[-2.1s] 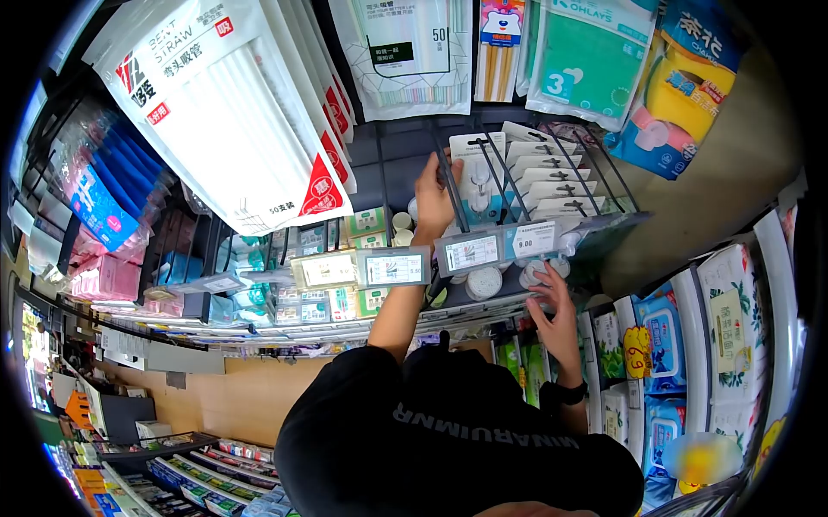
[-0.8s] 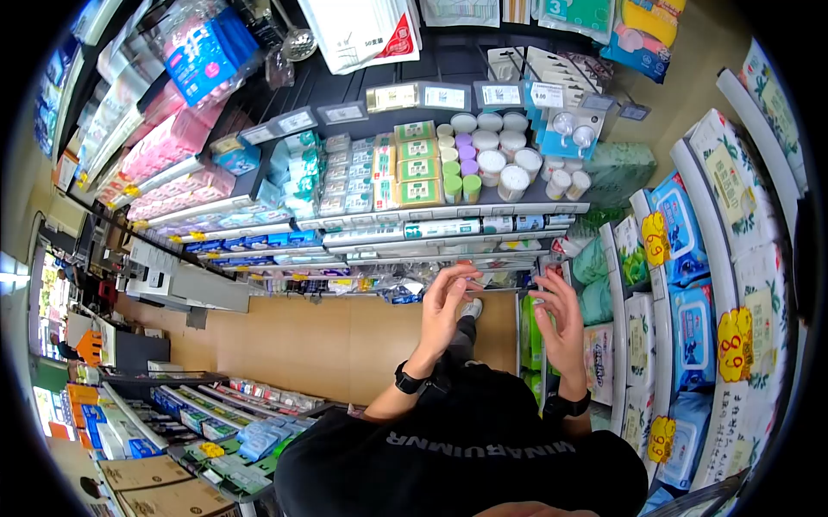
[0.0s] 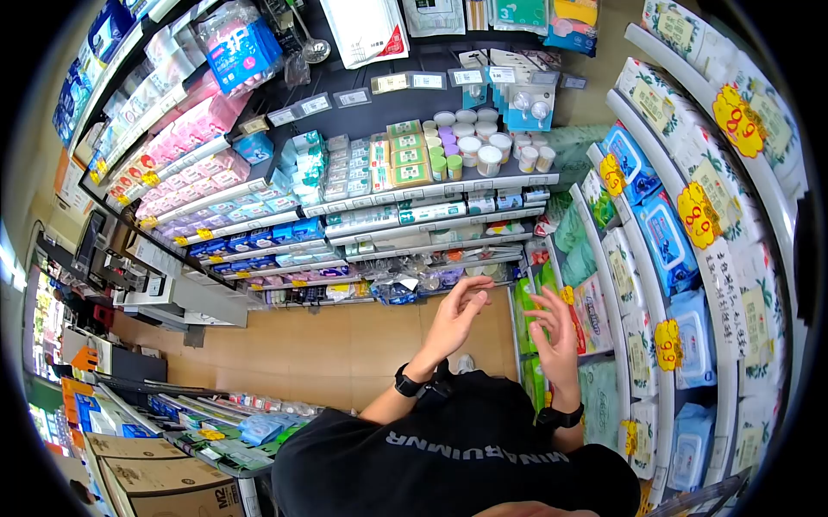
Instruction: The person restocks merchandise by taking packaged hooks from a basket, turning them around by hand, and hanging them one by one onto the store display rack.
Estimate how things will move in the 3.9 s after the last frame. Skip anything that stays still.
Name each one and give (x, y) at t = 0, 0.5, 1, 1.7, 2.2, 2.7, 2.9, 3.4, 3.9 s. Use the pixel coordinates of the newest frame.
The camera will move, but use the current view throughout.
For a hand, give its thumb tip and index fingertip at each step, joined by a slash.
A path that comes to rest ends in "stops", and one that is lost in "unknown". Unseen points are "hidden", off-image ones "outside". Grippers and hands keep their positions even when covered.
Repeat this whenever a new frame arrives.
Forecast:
left hand: (483, 295)/(488, 279) (472, 394)/(484, 376) (513, 484)/(524, 469) outside outside (674, 516)/(684, 492) (668, 514)/(682, 486) outside/(684, 485) outside/(689, 491)
right hand: (532, 325)/(545, 290) (521, 430)/(541, 399) (533, 516)/(558, 497) outside outside outside outside outside outside

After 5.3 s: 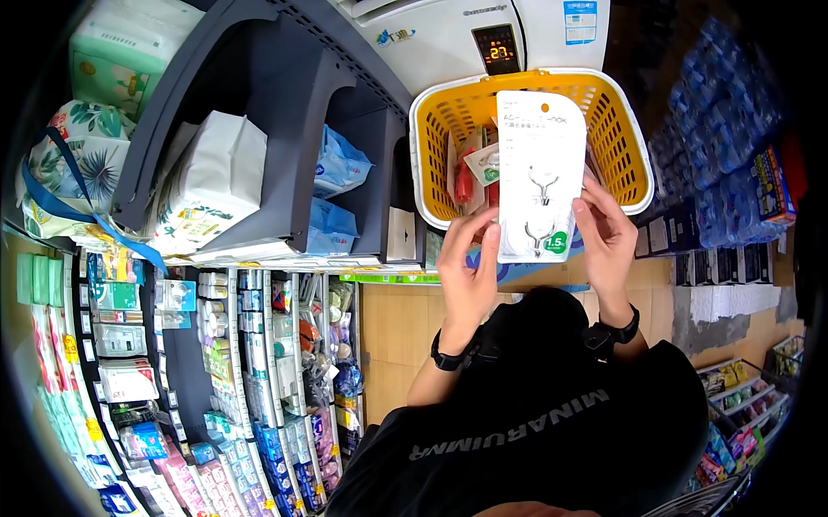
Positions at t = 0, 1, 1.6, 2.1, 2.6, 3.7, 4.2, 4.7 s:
white adhesive hook pack with green dot: (540, 177) (552, 198) (541, 192) (534, 192) (532, 194) (516, 220) (513, 213) (472, 253)
left hand: (496, 228)/(493, 212) (551, 261)/(534, 203) (513, 236)/(508, 210) (498, 236)/(499, 215) (492, 237)/(494, 216) (535, 273)/(514, 215) (504, 263)/(477, 227) (437, 305)/(428, 285)
right hand: (575, 206)/(580, 174) (548, 250)/(571, 180) (581, 217)/(581, 176) (574, 212)/(576, 175) (571, 214)/(573, 174) (543, 238)/(534, 216) (549, 238)/(544, 220) (504, 279)/(498, 262)

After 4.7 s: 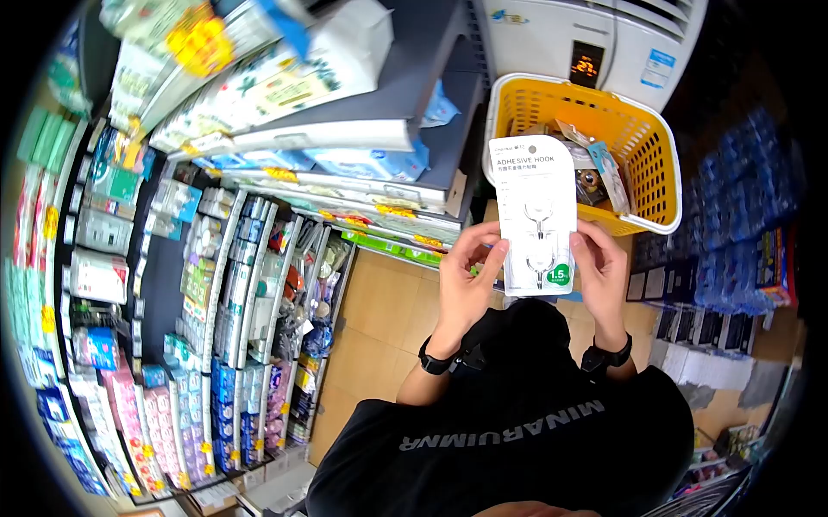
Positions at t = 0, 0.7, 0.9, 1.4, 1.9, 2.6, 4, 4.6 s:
white adhesive hook pack with green dot: (534, 216) (321, 317) (288, 346) (267, 339) (223, 286) (214, 257) (179, 237) (180, 232)
left hand: (506, 245)/(500, 225) (306, 359)/(301, 347) (278, 385)/(273, 376) (257, 371)/(257, 367) (215, 312)/(216, 310) (205, 276)/(206, 276) (167, 241)/(167, 240) (171, 241)/(167, 239)
right hand: (571, 237)/(566, 222) (340, 336)/(331, 314) (305, 361)/(295, 343) (277, 340)/(269, 328) (229, 281)/(223, 271) (218, 248)/(215, 243) (160, 218)/(159, 208) (155, 218)/(155, 213)

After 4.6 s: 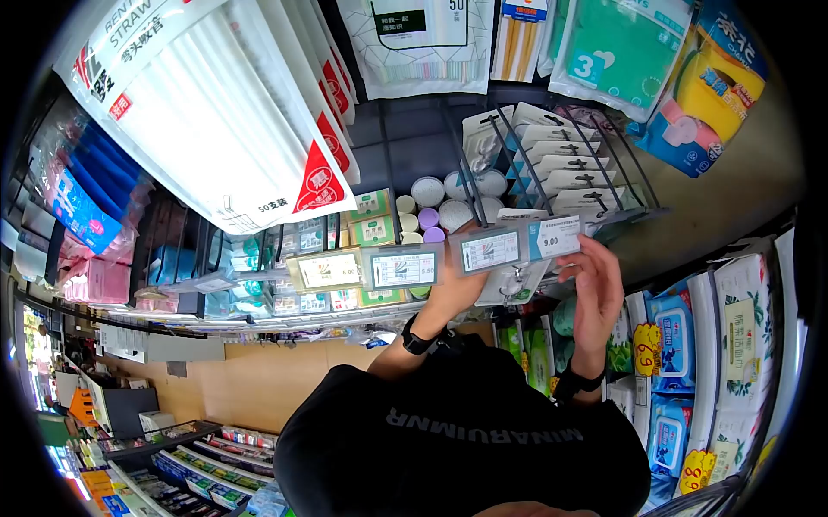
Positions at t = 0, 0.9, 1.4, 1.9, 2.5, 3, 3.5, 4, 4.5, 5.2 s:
white adhesive hook pack with green dot: (515, 265) (518, 270) (519, 262) (516, 219) (492, 169) (486, 166) stops
left hand: (491, 255)/(486, 233) (499, 263)/(495, 241) (505, 262)/(499, 236) (501, 217)/(492, 210) (482, 157)/(468, 158) (464, 182)/(449, 171) (450, 348)/(448, 334) (435, 478)/(443, 467) outside/(481, 514) outside
right hand: (581, 272)/(581, 236) (583, 274)/(581, 241) (591, 275)/(583, 239) (597, 273)/(584, 239) (596, 298)/(594, 262) (586, 331)/(585, 293) (548, 402)/(563, 354) (516, 499)/(519, 474) outside outside

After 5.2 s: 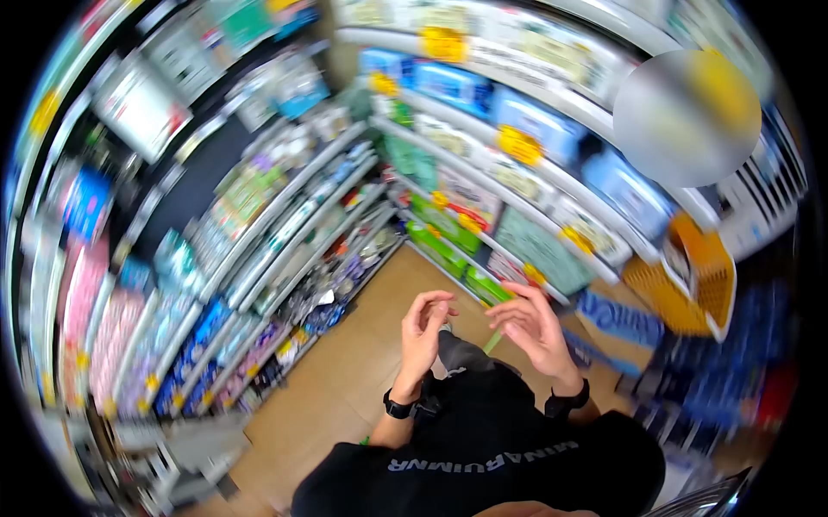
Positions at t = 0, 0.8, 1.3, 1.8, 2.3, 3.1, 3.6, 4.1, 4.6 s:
blue and white hook pack: hidden (693, 286) (693, 286) (693, 286) (693, 286) (694, 292) (720, 281) (726, 285) (715, 289)
left hand: (445, 303)/(451, 296) (615, 350)/(619, 342) (710, 306)/(710, 304) (727, 257)/(722, 259) (703, 262)/(697, 257) (695, 267)/(689, 260) (717, 266)/(713, 266) (715, 304)/(716, 281) (709, 314)/(709, 293)
right hand: (506, 328)/(505, 286) (662, 385)/(673, 363) (729, 383)/(736, 361) (748, 361)/(750, 342) (745, 361)/(748, 347) (743, 359)/(745, 346) (730, 343)/(731, 331) (731, 313)/(726, 304) (719, 315)/(720, 306)

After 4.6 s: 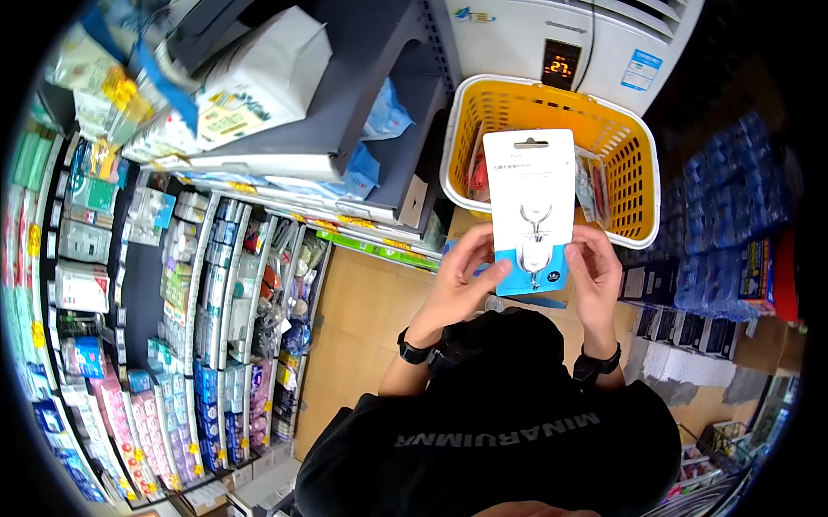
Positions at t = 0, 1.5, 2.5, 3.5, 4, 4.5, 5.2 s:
blue and white hook pack: (532, 212) (234, 380) (227, 389) stops
left hand: (513, 267)/(510, 227) (239, 398)/(244, 386) (235, 401)/(243, 379) (236, 409)/(235, 398) (235, 409)/(235, 397) unknown
right hand: (567, 248)/(568, 230) (256, 374)/(238, 353) (237, 401)/(225, 385) (240, 388)/(229, 375) stops

